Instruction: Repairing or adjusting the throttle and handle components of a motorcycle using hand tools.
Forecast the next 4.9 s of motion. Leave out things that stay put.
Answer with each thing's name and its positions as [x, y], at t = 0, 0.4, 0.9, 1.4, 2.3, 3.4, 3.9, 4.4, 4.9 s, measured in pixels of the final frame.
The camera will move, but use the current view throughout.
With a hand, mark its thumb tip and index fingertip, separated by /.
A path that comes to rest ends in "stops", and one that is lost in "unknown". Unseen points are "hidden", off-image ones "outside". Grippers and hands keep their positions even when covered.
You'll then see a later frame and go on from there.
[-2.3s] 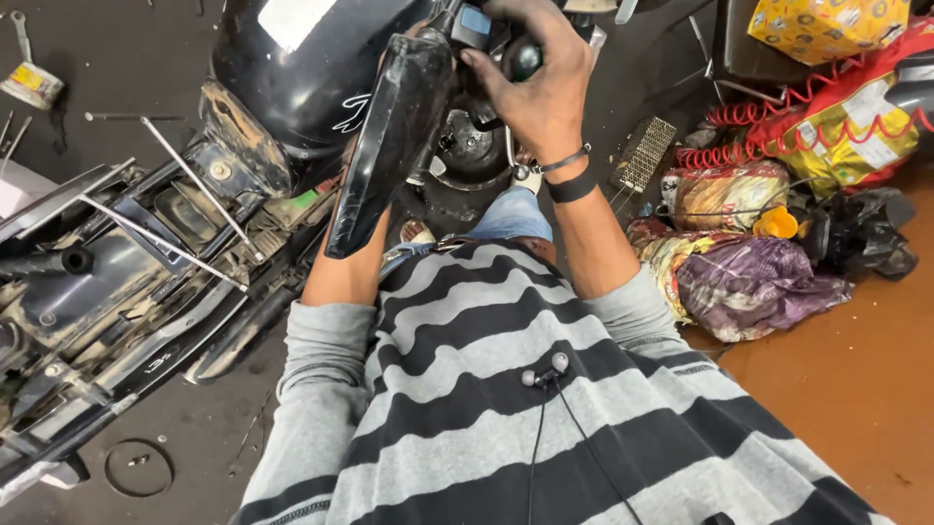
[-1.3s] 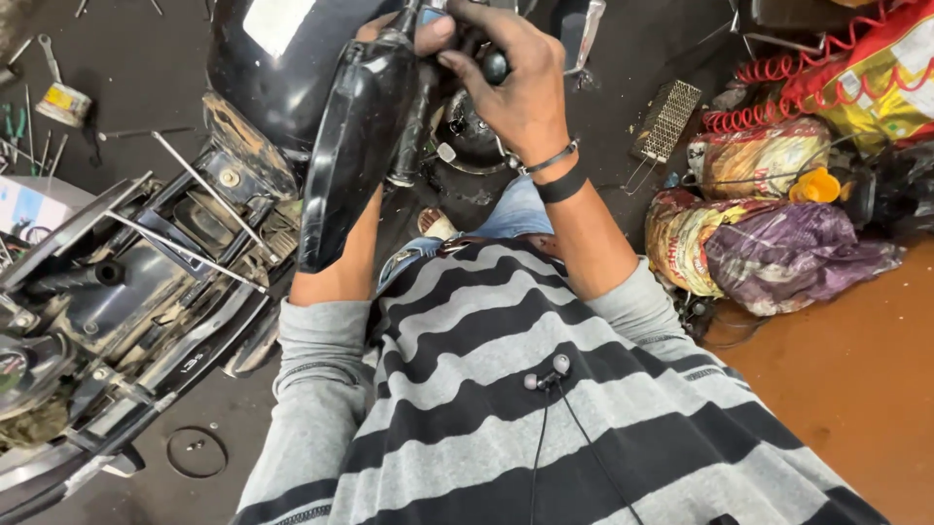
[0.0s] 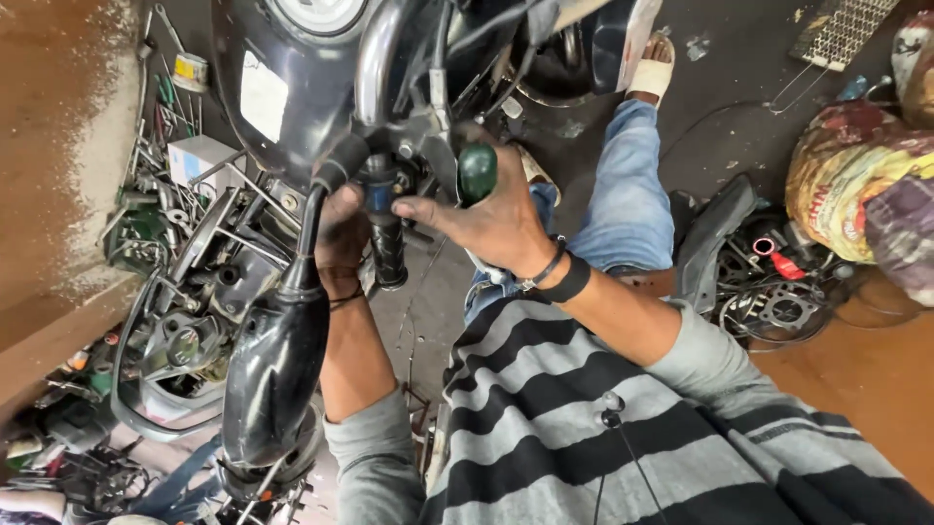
green-handled screwdriver: [476, 171] [495, 160] [497, 152] [424, 314] hidden outside outside outside outside
motorcycle handlebar with black throttle grip and mirror: [387, 241] [386, 231] [386, 242] [368, 238] [450, 202] [651, 11] outside outside outside
black switch housing with blue button: [382, 187] [392, 181] [395, 179] [378, 188] [416, 168] outside outside outside outside
left hand: [361, 193]/[372, 131] [377, 176]/[354, 115] [367, 194]/[386, 113] [349, 202]/[377, 116] [401, 192]/[440, 127] outside outside outside outside
right hand: [402, 204]/[428, 148] [409, 200]/[427, 153] [425, 185]/[458, 124] [390, 233]/[416, 211] [451, 239]/[452, 215] outside outside outside outside

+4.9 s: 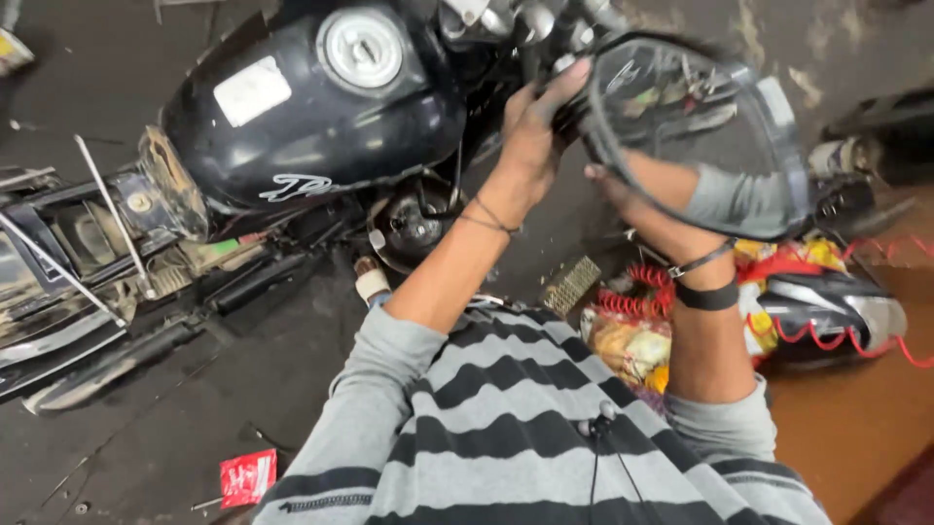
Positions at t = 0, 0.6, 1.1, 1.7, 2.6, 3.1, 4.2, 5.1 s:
green-handled screwdriver: [671, 135] [693, 134] [643, 133] [584, 130] [573, 136] [602, 113] [651, 112] [674, 53]
motorcycle handlebar with black throttle grip and mirror: [606, 146] [642, 156] [555, 160] [570, 164] [570, 165] [586, 163] [623, 140] [653, 119]
black switch housing with blue button: [572, 90] [590, 80] [587, 79] [583, 77] [582, 75] [591, 74] [613, 62] [622, 20]
left hand: [576, 75]/[587, 73] [590, 90]/[613, 81] [565, 107]/[572, 92] [588, 66]/[576, 67] [590, 60]/[575, 62] [607, 59]/[578, 66] [552, 54]/[555, 50] [580, 35]/[604, 17]
right hand: [626, 120]/[598, 131] [646, 145]/[659, 139] [553, 126]/[545, 125] [561, 120]/[577, 103] [572, 113]/[576, 86] [577, 111]/[591, 87] [638, 125]/[651, 118] [679, 98]/[678, 80]

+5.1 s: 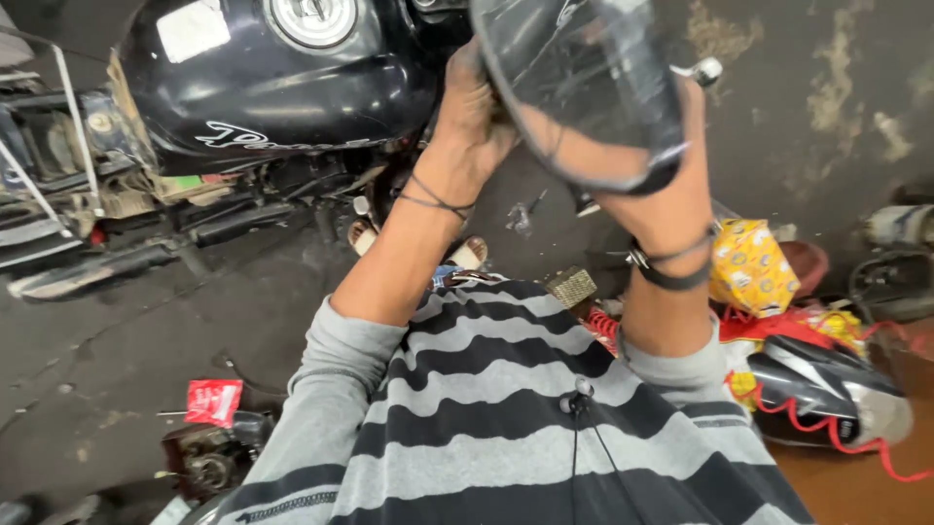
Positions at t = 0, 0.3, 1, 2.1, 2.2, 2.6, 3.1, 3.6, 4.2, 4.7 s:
green-handled screwdriver: [599, 74] [581, 29] [659, 57] [677, 27] [681, 36] [704, 57] [675, 5] outside outside outside
motorcycle handlebar with black throttle grip and mirror: [562, 146] [605, 104] [604, 41] [598, 30] [603, 29] [608, 46] [600, 65] [551, 36] [550, 45] [511, 39]
black switch housing with blue button: [544, 25] [554, 10] outside outside outside outside outside outside outside outside
left hand: [475, 34]/[532, 17] outside outside outside outside outside outside outside [526, 29]/outside [477, 18]/outside
right hand: [593, 127]/[593, 106] [549, 72]/outside [620, 90]/[664, 57] [608, 86]/[659, 42] [614, 88]/[665, 62] [628, 92]/[674, 77] [620, 32]/outside [503, 33]/outside outside [518, 2]/outside

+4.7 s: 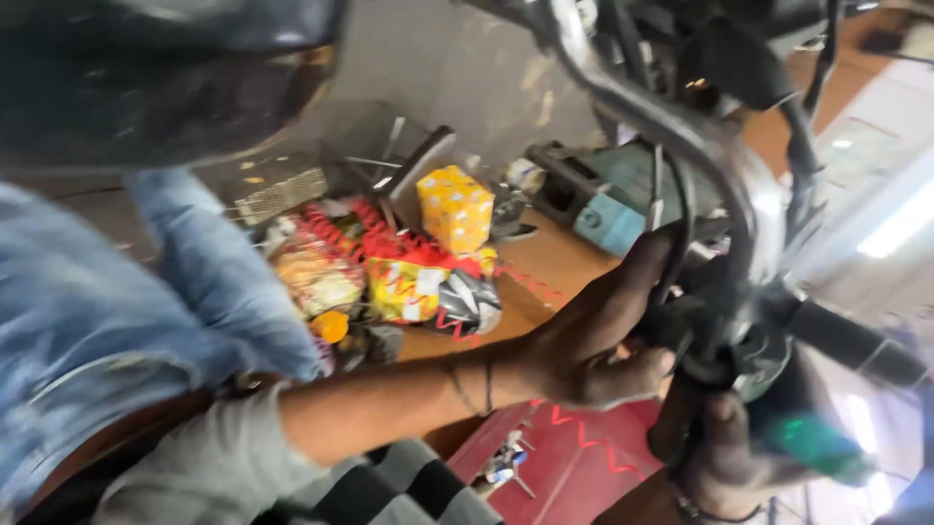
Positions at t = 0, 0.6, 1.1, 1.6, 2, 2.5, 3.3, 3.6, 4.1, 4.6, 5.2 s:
green-handled screwdriver: [817, 445] [817, 434] [818, 437] [775, 388] [772, 384] [754, 335] [673, 177] [679, 87] hidden hidden hidden
motorcycle handlebar with black throttle grip and mirror: [683, 408] [689, 402] [680, 408] [680, 406] [668, 396] [646, 365] [611, 298] [596, 281] [600, 260] [660, 299] [662, 351]
black switch housing with blue button: [725, 347] [735, 345] [724, 348] [720, 333] [694, 306] [664, 279] [630, 200] [617, 198] [624, 197] [695, 252] [712, 321]
left hand: [673, 366]/[697, 224] [679, 367]/[689, 228] [681, 361]/[697, 227] [657, 338]/[671, 209] [630, 282]/[638, 184] [613, 253]/[650, 179] [589, 233]/[630, 134] [600, 274]/[654, 155] [619, 269]/[667, 227] [629, 207]/[668, 154] [758, 379]/[739, 256]
right hand: [726, 399]/[779, 316] [769, 385]/[755, 308] [752, 413]/[789, 325] [676, 367]/[761, 345] [663, 369]/[769, 330] [676, 329]/[740, 293] [752, 296]/[766, 272] [735, 219]/[737, 196] [783, 148]/[769, 135] [715, 347]/[748, 291] [716, 342]/[726, 322]

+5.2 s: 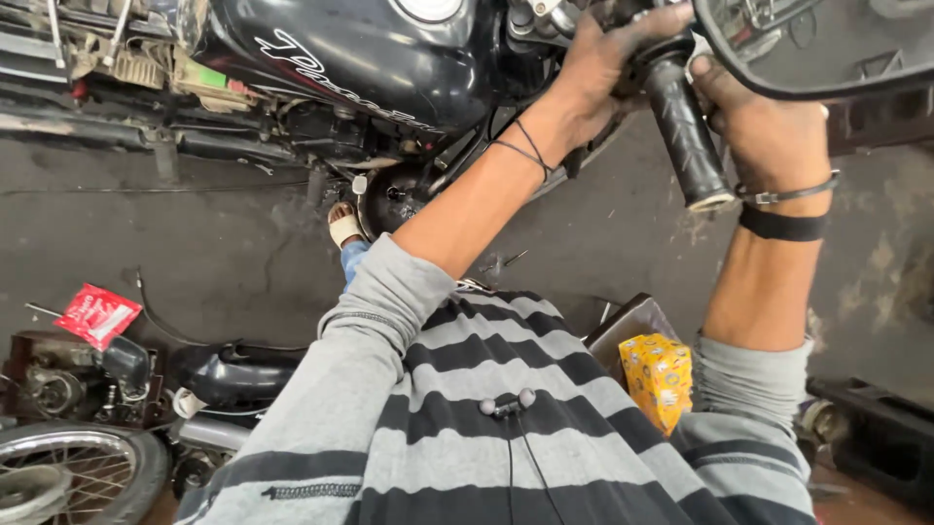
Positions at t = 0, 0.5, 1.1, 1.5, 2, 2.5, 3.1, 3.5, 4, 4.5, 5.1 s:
green-handled screwdriver: hidden [764, 111] [742, 138] [717, 122] [731, 108] [764, 149] [628, 126] [646, 109] [655, 112] [673, 104] [666, 102]
motorcycle handlebar with black throttle grip and mirror: [684, 131] [681, 130] [680, 121] [677, 114] [674, 109] [689, 143] [611, 157] [611, 155] [628, 150] [630, 143] [615, 140]
black switch housing with blue button: [657, 44] [651, 42] [652, 45] [654, 32] [650, 31] [648, 38] [617, 46] [623, 47] [642, 44] [645, 37] [631, 34]
left hand: [676, 30]/[670, 14] [666, 22]/[667, 8] [657, 22]/[676, 27] [660, 21]/[673, 24] [668, 8]/[653, 1] [658, 23]/[668, 13] [582, 80]/[580, 57] [656, 18]/[623, 25] [684, 8]/[667, 40] [677, 4]/[657, 37] [655, 16]/[629, 51]
right hand: [690, 70]/[707, 67] [736, 110]/[721, 80] [659, 151]/[702, 141] [663, 162]/[684, 164] [659, 158]/[651, 139] [726, 148]/[735, 164] [614, 113]/[620, 76] [609, 104]/[615, 71] [620, 98]/[626, 67] [624, 93]/[644, 62] [635, 80]/[628, 51]

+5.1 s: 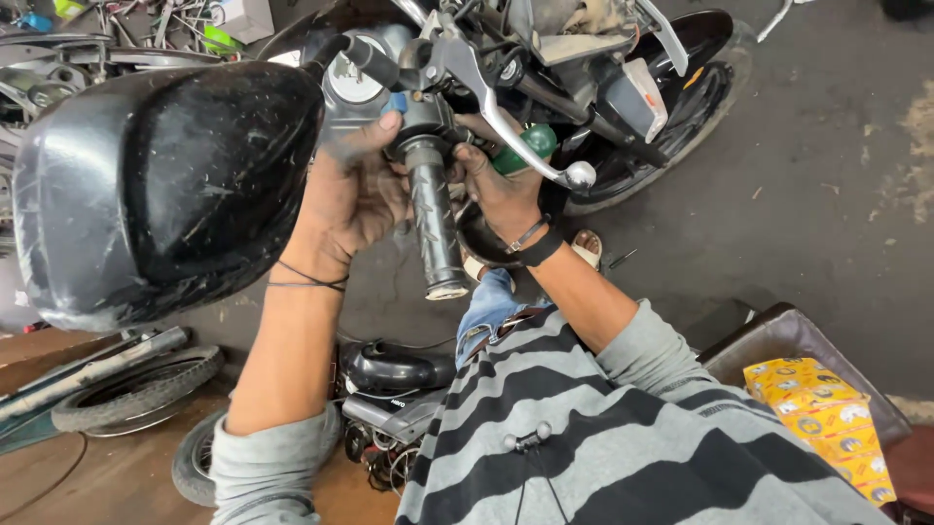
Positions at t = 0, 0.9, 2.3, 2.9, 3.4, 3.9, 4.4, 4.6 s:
green-handled screwdriver: [525, 150] [497, 111] [533, 100] [493, 227] [460, 329] [485, 218] [487, 235] [469, 233]
motorcycle handlebar with black throttle grip and mirror: [435, 216] [440, 216] [454, 202] [473, 186] [452, 202] [455, 204] [454, 206] [440, 196]
left hand: [389, 118]/[412, 138] [403, 121]/[421, 103] [392, 123]/[434, 113] [398, 120]/[468, 109] [411, 114]/[443, 112] [423, 121]/[453, 130] [416, 122]/[458, 124] [403, 116]/[450, 107]
right hand: [461, 147]/[468, 112] [433, 102]/[419, 118] [478, 122]/[497, 134] [473, 217]/[479, 214] [440, 249]/[454, 241] [450, 238]/[466, 235] [451, 255]/[474, 246] [434, 250]/[466, 263]

